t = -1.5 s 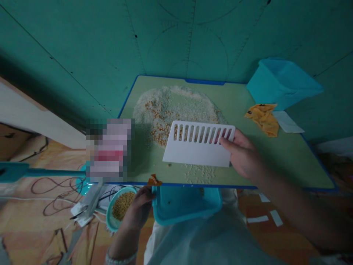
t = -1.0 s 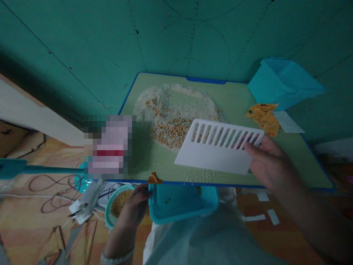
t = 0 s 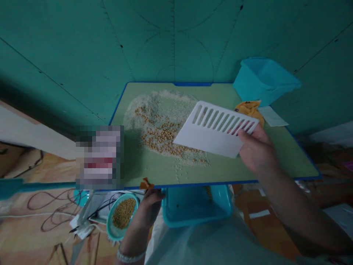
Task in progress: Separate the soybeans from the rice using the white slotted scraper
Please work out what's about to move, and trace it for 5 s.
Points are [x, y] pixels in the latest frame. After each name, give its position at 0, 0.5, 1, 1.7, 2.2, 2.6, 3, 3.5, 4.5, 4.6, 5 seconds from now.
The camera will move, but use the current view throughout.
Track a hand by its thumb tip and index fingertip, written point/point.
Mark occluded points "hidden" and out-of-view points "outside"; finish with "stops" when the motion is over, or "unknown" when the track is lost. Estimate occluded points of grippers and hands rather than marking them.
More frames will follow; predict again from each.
white slotted scraper: [216, 130] [227, 145] [227, 147] [229, 155] [225, 169] [240, 128] [231, 135] [229, 141] [230, 157] [230, 158] [236, 158]
shallow teal plastic tray: [197, 205] [199, 204] [199, 204] [201, 204] [203, 205] [201, 203] [200, 203] [200, 203] [204, 203] stops
left hand: [164, 196]/[167, 185] [165, 195]/[168, 179] [166, 195]/[168, 178] [167, 194]/[171, 180] [170, 193]/[171, 180] [168, 194]/[169, 180] [166, 194]/[167, 181] [166, 193]/[168, 181] [170, 194]/[170, 184] stops
right hand: [234, 132]/[237, 124] [246, 139]/[245, 131] [245, 143]/[245, 136] [248, 149]/[245, 139] [246, 161]/[243, 155] [256, 128]/[260, 119] [248, 131]/[249, 125] [246, 136]/[246, 128] [250, 151]/[248, 143] [250, 152]/[248, 144] [256, 151]/[253, 142]

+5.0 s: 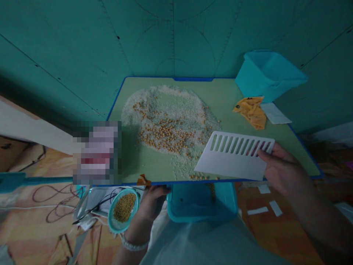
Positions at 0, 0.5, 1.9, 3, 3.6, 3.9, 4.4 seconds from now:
white slotted scraper: [235, 156] hidden [244, 162] [226, 161] [220, 159] [229, 150] [195, 113]
shallow teal plastic tray: [202, 201] [205, 201] [202, 201] [200, 202] [199, 202] [198, 201] [192, 204]
left hand: [168, 191]/[169, 177] [171, 190]/[171, 183] [168, 190]/[169, 177] [166, 191]/[167, 176] [165, 191]/[165, 180] [164, 191]/[165, 180] [158, 197]/[160, 191]

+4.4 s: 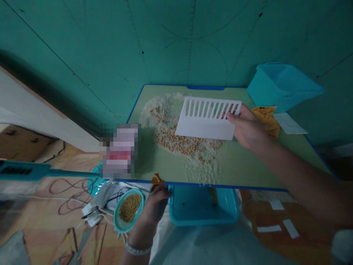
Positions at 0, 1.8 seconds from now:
white slotted scraper: [209, 119] [213, 145]
left hand: [171, 195]/[173, 190] [170, 192]/[171, 182]
right hand: [225, 115]/[228, 107] [234, 139]/[233, 134]

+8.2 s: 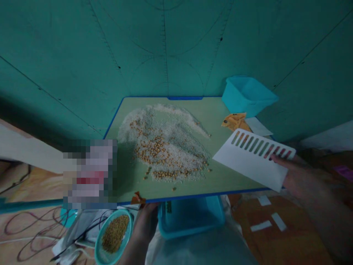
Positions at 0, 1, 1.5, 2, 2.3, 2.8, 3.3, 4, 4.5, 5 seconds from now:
white slotted scraper: hidden [240, 174] [220, 167] [233, 174] [232, 180] [208, 179] [184, 155] [171, 159] [177, 170] [184, 176]
shallow teal plastic tray: [191, 216] [192, 216] [184, 218] [186, 217] [187, 217] [177, 218] [169, 220] [155, 222] [159, 222] [166, 221]

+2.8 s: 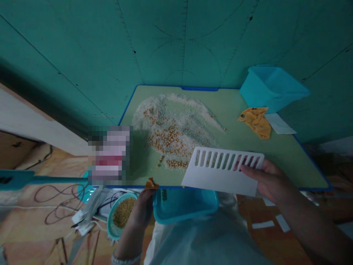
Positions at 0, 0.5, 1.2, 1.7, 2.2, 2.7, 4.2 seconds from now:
white slotted scraper: [224, 171] [201, 144] [187, 147] [192, 159] [199, 165] [198, 169] [208, 155]
shallow teal plastic tray: [186, 205] [179, 205] [166, 206] [170, 206] [177, 206] stops
left hand: [158, 187]/[160, 182] [150, 189]/[154, 185] [138, 192]/[140, 187] [142, 190]/[146, 187] [148, 189]/[152, 184] stops
right hand: [239, 164]/[237, 160] [214, 142]/[216, 138] [196, 141]/[197, 137] [204, 154]/[202, 149] [213, 163]/[211, 158] [213, 165]/[212, 164] [220, 151]/[220, 149]

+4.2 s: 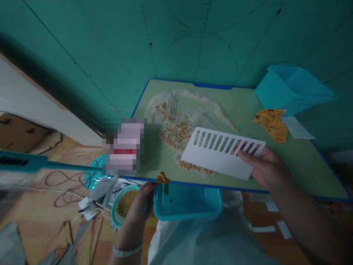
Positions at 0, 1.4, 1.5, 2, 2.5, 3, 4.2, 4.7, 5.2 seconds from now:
white slotted scraper: [223, 153] [216, 167] [216, 167] [219, 169] [209, 162] [228, 158] [215, 166] [213, 171] [219, 150]
right hand: [237, 149]/[236, 147] [234, 165]/[231, 163] [234, 166]/[231, 163] [236, 168]/[232, 164] [225, 162]/[222, 159] [243, 157]/[244, 151] [231, 164]/[228, 163] [230, 169]/[228, 168] [234, 151]/[234, 147]

